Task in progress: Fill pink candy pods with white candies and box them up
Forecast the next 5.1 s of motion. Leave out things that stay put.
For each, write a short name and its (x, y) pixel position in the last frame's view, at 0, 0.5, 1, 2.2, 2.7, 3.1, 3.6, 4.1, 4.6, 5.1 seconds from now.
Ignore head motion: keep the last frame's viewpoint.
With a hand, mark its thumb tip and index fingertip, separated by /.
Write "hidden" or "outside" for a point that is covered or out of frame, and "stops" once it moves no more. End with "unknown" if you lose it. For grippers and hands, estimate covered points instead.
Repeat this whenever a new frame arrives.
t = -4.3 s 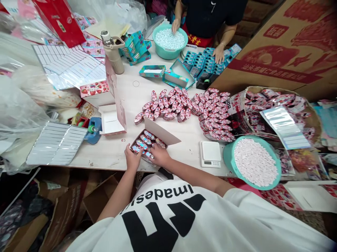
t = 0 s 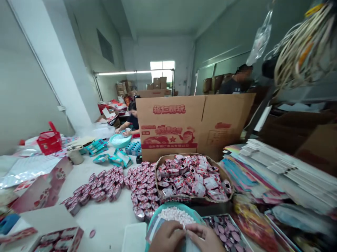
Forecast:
holographic sticker sheet: (171, 236) (172, 230) (204, 177) (214, 183) stops
pink candy pod: hidden hidden hidden (142, 205) (140, 216) (138, 226) (136, 239) (141, 235) (135, 238) (138, 239)
small holographic seal sticker: hidden hidden (143, 240) (157, 224) (168, 232) (177, 239) (163, 235) (150, 234) (137, 235) (138, 239)
right hand: (186, 230)/(184, 229) (193, 224)/(191, 222) (193, 189)/(193, 180) (152, 221)/(153, 225) (173, 243)/(173, 247) (181, 246)/(182, 249) (169, 236)/(170, 241) (152, 232)/(152, 238) (139, 230)/(138, 231) (139, 234)/(138, 236)

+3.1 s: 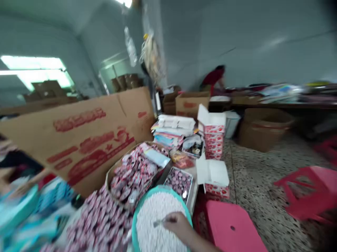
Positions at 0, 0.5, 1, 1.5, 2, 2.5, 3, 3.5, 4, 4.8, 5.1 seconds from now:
small holographic seal sticker: (158, 223) (148, 237) outside outside outside outside outside outside hidden hidden hidden
right hand: (162, 223)/(163, 224) (152, 230)/(154, 233) outside outside outside outside outside unknown

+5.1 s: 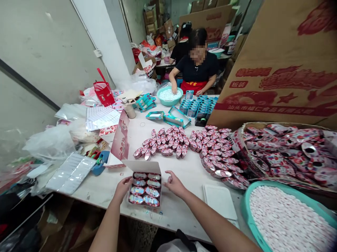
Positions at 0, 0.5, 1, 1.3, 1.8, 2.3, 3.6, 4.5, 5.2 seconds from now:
pink strawberry display box: (145, 190) (138, 187) (130, 185) (130, 186) (131, 190) (133, 188) (126, 208) (128, 199) (122, 205)
left hand: (132, 178)/(131, 178) (137, 178)/(133, 170) (135, 179)/(135, 175) (131, 178)/(134, 176) (143, 187)/(145, 175) (136, 208)/(145, 191) (130, 205)/(135, 192) (126, 205)/(129, 202) (131, 208)/(123, 194)
right hand: (165, 185)/(165, 173) (158, 184)/(156, 171) (163, 182)/(155, 176) (157, 176)/(152, 175) (148, 188)/(146, 177) (149, 210)/(145, 182) (160, 205)/(150, 195) (160, 206)/(154, 193) (160, 204)/(154, 192)

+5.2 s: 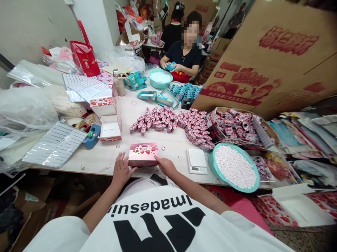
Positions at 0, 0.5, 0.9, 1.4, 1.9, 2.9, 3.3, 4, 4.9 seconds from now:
left hand: (136, 168)/(129, 157) (134, 165)/(139, 161) (135, 164)/(138, 161) (136, 164)/(139, 160) (135, 165)/(139, 160) (137, 171)/(133, 158) (139, 172)/(135, 158) (141, 165)/(143, 158) unknown
right hand: (159, 163)/(154, 156) (161, 165)/(153, 157) (159, 165)/(154, 156) (159, 164)/(155, 157) (161, 164)/(155, 157) (152, 164)/(141, 160) (151, 167)/(141, 162) (156, 165)/(150, 159) (160, 157)/(158, 147)

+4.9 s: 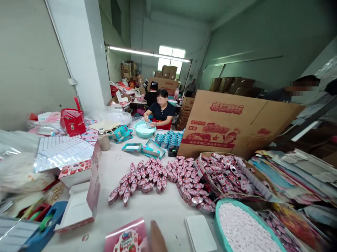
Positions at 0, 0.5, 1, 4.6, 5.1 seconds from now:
pink strawberry display box: (126, 239) (126, 251) outside hidden hidden

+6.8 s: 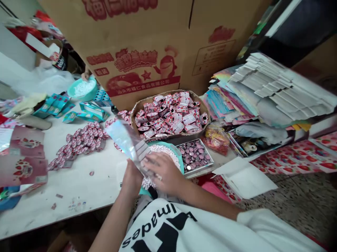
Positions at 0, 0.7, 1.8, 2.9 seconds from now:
holographic sticker sheet: (131, 147) (136, 149) (139, 197) (114, 183)
left hand: (132, 156)/(139, 149) (137, 162)/(107, 151) (136, 186)/(142, 175) (105, 171)/(110, 169)
right hand: (150, 173)/(143, 162) (162, 153)/(153, 145) (142, 188)/(140, 191) (110, 174)/(108, 167)

